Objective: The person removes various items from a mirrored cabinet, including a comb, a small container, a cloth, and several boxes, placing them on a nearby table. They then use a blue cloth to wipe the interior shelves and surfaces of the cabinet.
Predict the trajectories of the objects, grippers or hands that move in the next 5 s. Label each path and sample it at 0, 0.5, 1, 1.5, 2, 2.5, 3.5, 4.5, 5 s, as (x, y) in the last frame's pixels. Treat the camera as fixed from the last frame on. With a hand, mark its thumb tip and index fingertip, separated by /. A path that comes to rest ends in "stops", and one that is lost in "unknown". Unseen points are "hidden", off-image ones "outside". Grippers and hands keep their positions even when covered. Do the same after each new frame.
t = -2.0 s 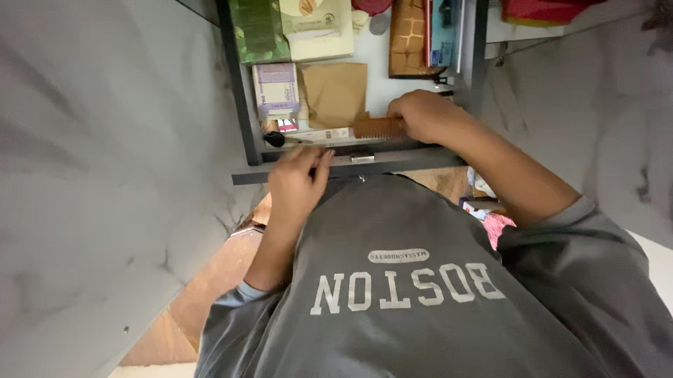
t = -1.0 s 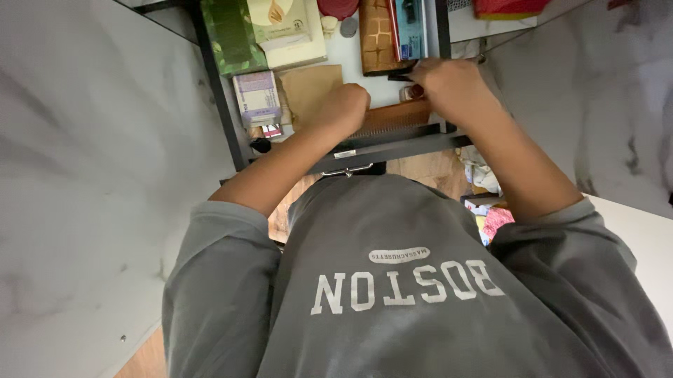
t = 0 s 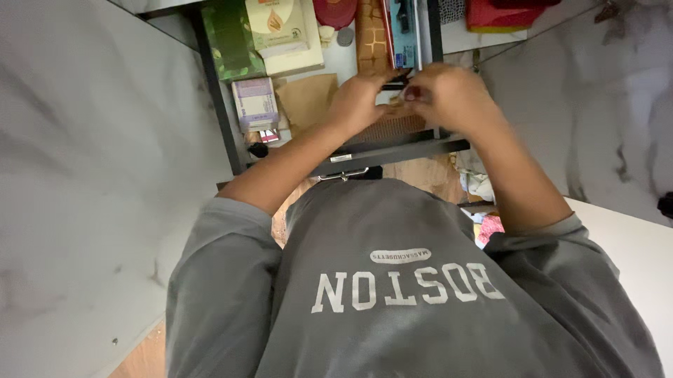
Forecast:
dark-framed drawer: (328, 82) (328, 82) (328, 82) (328, 82) (328, 82) (265, 111) (248, 156) (247, 42) (247, 42)
small dark red bottle: (413, 93) (375, 91) (379, 94) (386, 94) (369, 98) (369, 98) hidden hidden hidden
blue cloth: hidden hidden hidden hidden hidden hidden outside (365, 76) (348, 81)
left hand: (383, 106)/(389, 81) (385, 102)/(377, 87) (381, 104)/(376, 95) (390, 103)/(382, 93) (331, 122)/(318, 98) (303, 195)/(291, 178) (246, 180)/(217, 160) (385, 77)/(375, 58) (362, 77)/(349, 63)
right hand: (409, 105)/(411, 88) (405, 105)/(398, 93) (414, 100)/(412, 96) (401, 90)/(400, 88) (398, 119)/(408, 100) (357, 164)/(366, 153) (308, 149)/(294, 119) (411, 116)/(400, 102) outside

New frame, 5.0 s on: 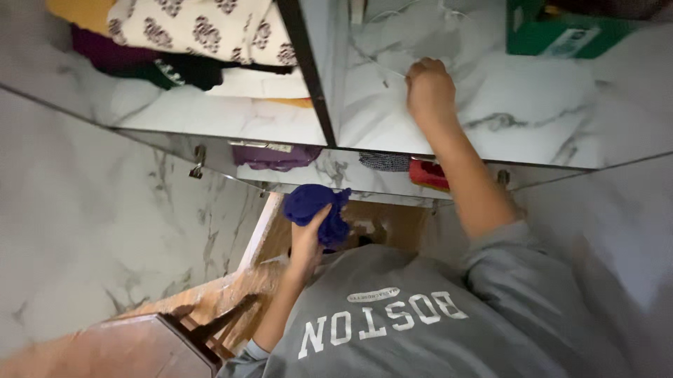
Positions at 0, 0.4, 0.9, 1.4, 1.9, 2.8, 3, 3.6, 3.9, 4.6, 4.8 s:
blue cloth: (318, 210) (309, 216) (269, 257) outside outside outside outside stops
white earphones: (405, 44) (426, 48) (337, 348) outside outside outside stops
open cardboard box of toiletries: (568, 26) (568, 26) (568, 26) hidden hidden hidden hidden hidden hidden (456, 133) (453, 157)
left hand: (328, 210)/(321, 198) (318, 213)/(313, 202) (284, 249)/(279, 239) outside outside outside outside (290, 306)/(278, 286) (352, 259)/(351, 251) (360, 235)/(361, 227) (364, 213)/(368, 205)
right hand: (411, 80)/(412, 77) outside/(473, 8) (357, 325)/(347, 319) outside outside (164, 366)/(159, 351) (191, 340)/(186, 322) (384, 278)/(389, 269) (443, 207)/(449, 197) (460, 178)/(464, 177) (443, 226)/(448, 229)

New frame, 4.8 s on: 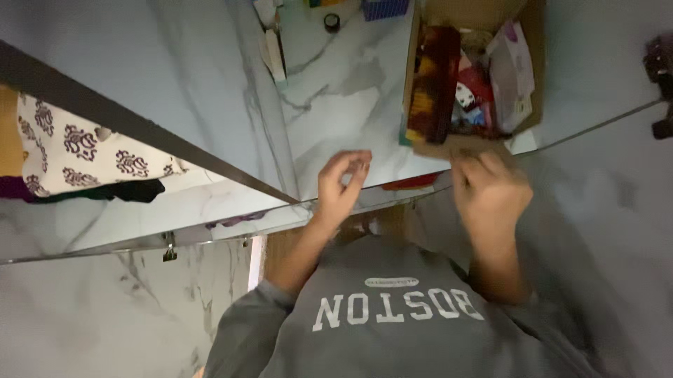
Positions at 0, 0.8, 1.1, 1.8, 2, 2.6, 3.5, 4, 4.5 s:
open cardboard box of toiletries: (473, 76) (466, 99) (466, 99) (494, 87) (506, 94) (410, 225) outside outside outside
small black tape roll: (332, 22) (403, 53) (439, 69) hidden hidden hidden hidden hidden hidden
left hand: (364, 163)/(367, 153) (340, 17)/(338, 9) (420, 80)/(420, 54) (413, 109)/(424, 93) (409, 125)/(419, 112) (330, 255)/(336, 225) outside outside outside
right hand: (460, 166)/(466, 169) (461, 190)/(499, 166) (482, 205)/(527, 176) (537, 138)/(545, 130) (558, 142)/(561, 139) (481, 251)/(491, 240) (167, 367)/(166, 357) (124, 352)/(118, 345) (148, 357)/(149, 333)

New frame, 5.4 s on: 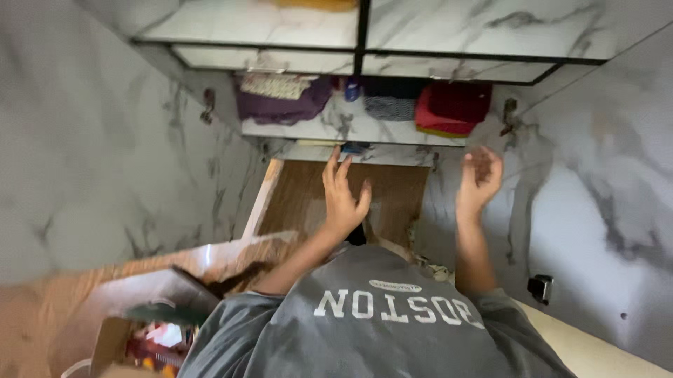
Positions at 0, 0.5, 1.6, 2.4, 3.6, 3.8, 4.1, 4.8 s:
purple patterned box: hidden hidden (409, 43) (405, 84) (405, 64) (395, 70) (416, 64) (403, 74)
round pink compact: hidden hidden hidden (389, 71) (389, 54) (386, 46) (393, 45) (379, 60)
small yellow-lidded container: hidden hidden (416, 18) (373, 49) (412, 6) (403, 41) (401, 60) (385, 74)
left hand: (365, 182)/(347, 157) (409, 104)/(411, 85) (406, 49)/(382, 23) (386, 68)/(379, 57) (388, 51)/(376, 38) (383, 40)/(383, 34) (399, 48)/(389, 34) (383, 68)/(377, 53)
right hand: (467, 155)/(478, 147) outside (424, 44)/outside outside (420, 11)/outside (411, 57)/(400, 24) outside outside

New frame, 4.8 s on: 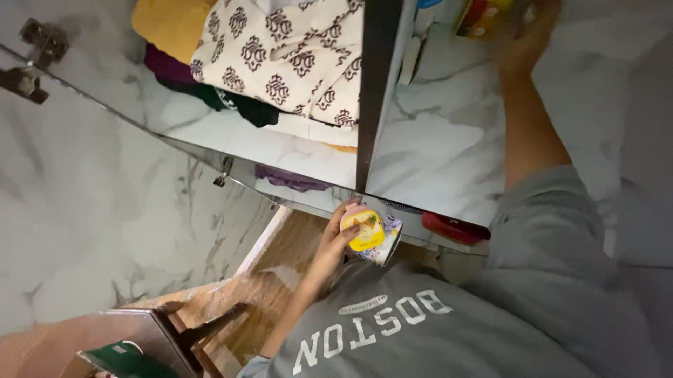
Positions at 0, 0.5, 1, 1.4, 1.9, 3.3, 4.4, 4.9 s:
purple patterned box: (380, 238) (375, 246) (353, 279) outside outside outside outside outside
round pink compact: (356, 217) (353, 220) (337, 246) (198, 350) hidden outside stops
small yellow-lidded container: (363, 230) (361, 233) (343, 258) (202, 362) outside outside stops
yellow carton: (482, 18) (471, 15) (504, 114) (254, 328) outside outside outside outside
small peach and white bottle: hidden hidden (544, 166) (293, 351) outside outside outside outside
left hand: (357, 231)/(358, 204) (355, 231)/(356, 208) (346, 251)/(350, 227) (227, 333)/(229, 305) outside outside outside outside
right hand: (509, 21)/(519, 1) (490, 16)/outside (531, 129)/(558, 121) (321, 276)/(319, 256) outside outside outside outside

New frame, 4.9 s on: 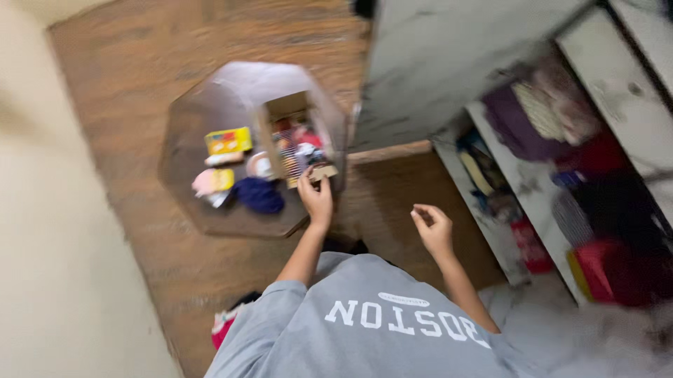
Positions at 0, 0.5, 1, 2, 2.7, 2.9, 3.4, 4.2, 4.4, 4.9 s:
small white-orange and teal boxes: hidden hidden hidden outside outside outside outside outside outside (540, 253)
left hand: (325, 177)/(312, 169) (562, 260)/(572, 247) outside outside outside outside outside outside outside (542, 254)/(530, 237)
right hand: (414, 212)/(416, 206) (600, 302)/(602, 301) outside outside outside outside outside outside outside (630, 286)/(634, 253)

